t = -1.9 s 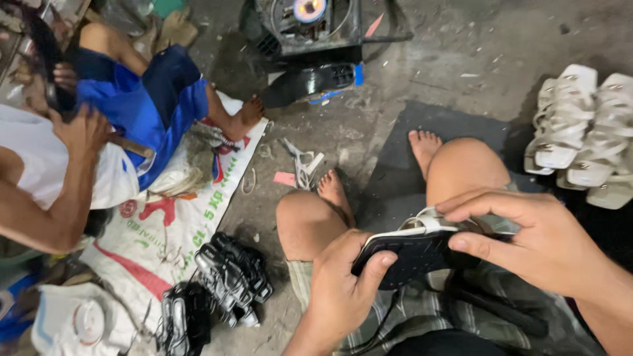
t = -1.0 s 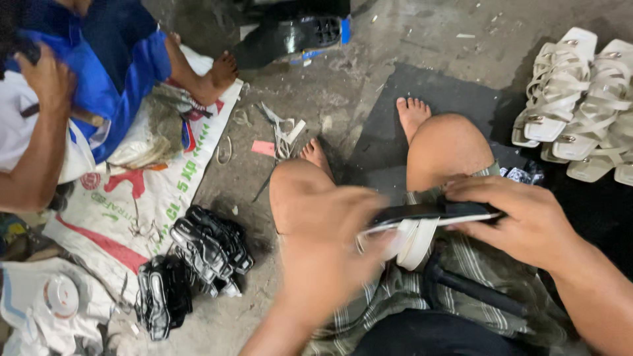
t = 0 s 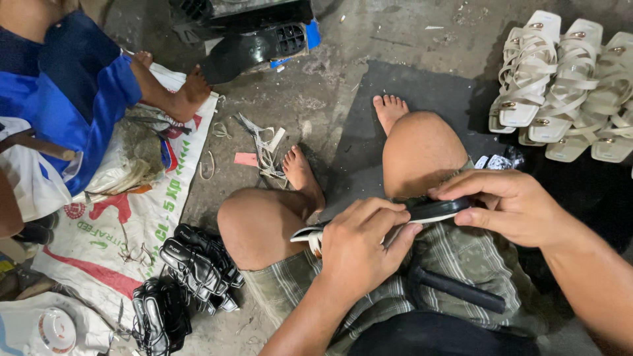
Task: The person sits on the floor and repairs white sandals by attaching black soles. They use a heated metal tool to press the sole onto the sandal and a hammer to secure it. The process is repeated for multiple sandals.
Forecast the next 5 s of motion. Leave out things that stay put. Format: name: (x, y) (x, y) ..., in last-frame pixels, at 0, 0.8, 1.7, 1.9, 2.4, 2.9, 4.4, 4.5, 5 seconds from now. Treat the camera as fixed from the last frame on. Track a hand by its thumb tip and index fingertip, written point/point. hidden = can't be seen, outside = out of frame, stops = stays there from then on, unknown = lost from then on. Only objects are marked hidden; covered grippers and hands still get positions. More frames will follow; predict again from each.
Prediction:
white strappy sandal with black sole: (384, 222) (489, 268) (409, 251) (398, 239) (393, 241) (368, 254) (388, 235) (391, 235) (386, 238)
left hand: (417, 228)/(404, 218) (480, 328)/(453, 284) (388, 308)/(346, 283) (389, 283)/(366, 256) (390, 282)/(362, 256) (337, 278)/(321, 250) (333, 234)/(346, 203) (340, 234)/(349, 205) (337, 236)/(345, 209)
right hand: (458, 219)/(445, 198) (545, 335)/(531, 284) (424, 283)/(410, 239) (412, 257)/(406, 231) (406, 258)/(405, 242) (413, 247)/(395, 216) (423, 249)/(410, 228) (423, 245)/(414, 222) (419, 236)/(423, 210)

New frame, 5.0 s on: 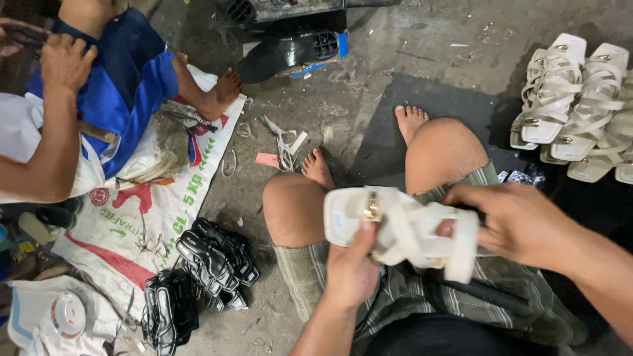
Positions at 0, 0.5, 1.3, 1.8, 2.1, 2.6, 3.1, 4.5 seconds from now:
white strappy sandal with black sole: (410, 229) (377, 179) outside (321, 31) (330, 154) (360, 297) (357, 266) (356, 263)
black-handled hammer: (480, 292) (480, 292) (480, 292) (480, 292) (480, 292) (432, 281) (451, 306) (425, 268)
left hand: (364, 224)/(371, 201) (314, 165)/(335, 151) (358, 94)/(344, 90) (307, 75)/(257, 73) (286, 105)/(264, 89) (364, 269)/(324, 205) (371, 325)/(339, 216) (363, 290)/(338, 214)
right hand: (443, 229)/(446, 206) (465, 185)/(450, 172) outside (370, 63)/(368, 45) (406, 208)/(399, 173) (447, 277)/(425, 239) (423, 321)/(414, 307) (399, 291)/(390, 280)

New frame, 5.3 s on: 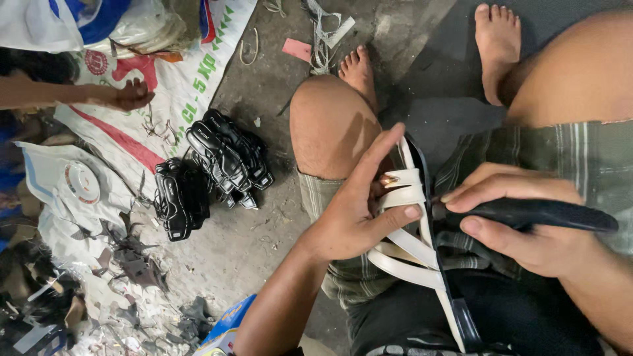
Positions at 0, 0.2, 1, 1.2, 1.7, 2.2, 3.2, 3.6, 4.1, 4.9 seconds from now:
white strappy sandal with black sole: (420, 237) (423, 242) (444, 234) (449, 239) (468, 244) (475, 245) (502, 234) (502, 259) (503, 277) (496, 264)
black-handled hammer: (524, 213) (536, 210) (584, 266) (599, 263) outside outside outside outside outside outside
left hand: (416, 212)/(398, 132) (428, 222)/(404, 128) (455, 252)/(428, 167) (460, 263)/(440, 185) (483, 277)/(476, 203) (499, 262)/(487, 208) (551, 276)/(537, 155) (548, 322)/(555, 194) (558, 343)/(580, 221) (541, 315)/(573, 211)
right hand: (469, 222)/(460, 207) (474, 224)/(461, 210) (503, 257)/(498, 242) (516, 261)/(507, 242) (542, 279)/(529, 261) (550, 263)/(547, 251) (611, 296)/(612, 280) (618, 335)/(610, 320) (612, 345)/(605, 327) (597, 319)/(584, 301)

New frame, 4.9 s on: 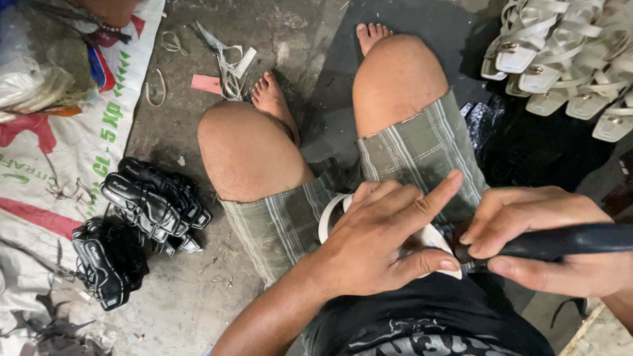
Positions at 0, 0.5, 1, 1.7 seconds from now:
white strappy sandal with black sole: (405, 239) (400, 255) (439, 242) (414, 196)
black-handled hammer: (554, 242) (545, 267) (547, 242) (485, 231)
left hand: (448, 274)/(449, 179) (439, 282)/(431, 261) (460, 281)/(452, 258) (468, 204)/(460, 183)
right hand: (494, 266)/(481, 253) (494, 290)/(480, 274) (495, 241)/(479, 200) (486, 198)/(484, 174)

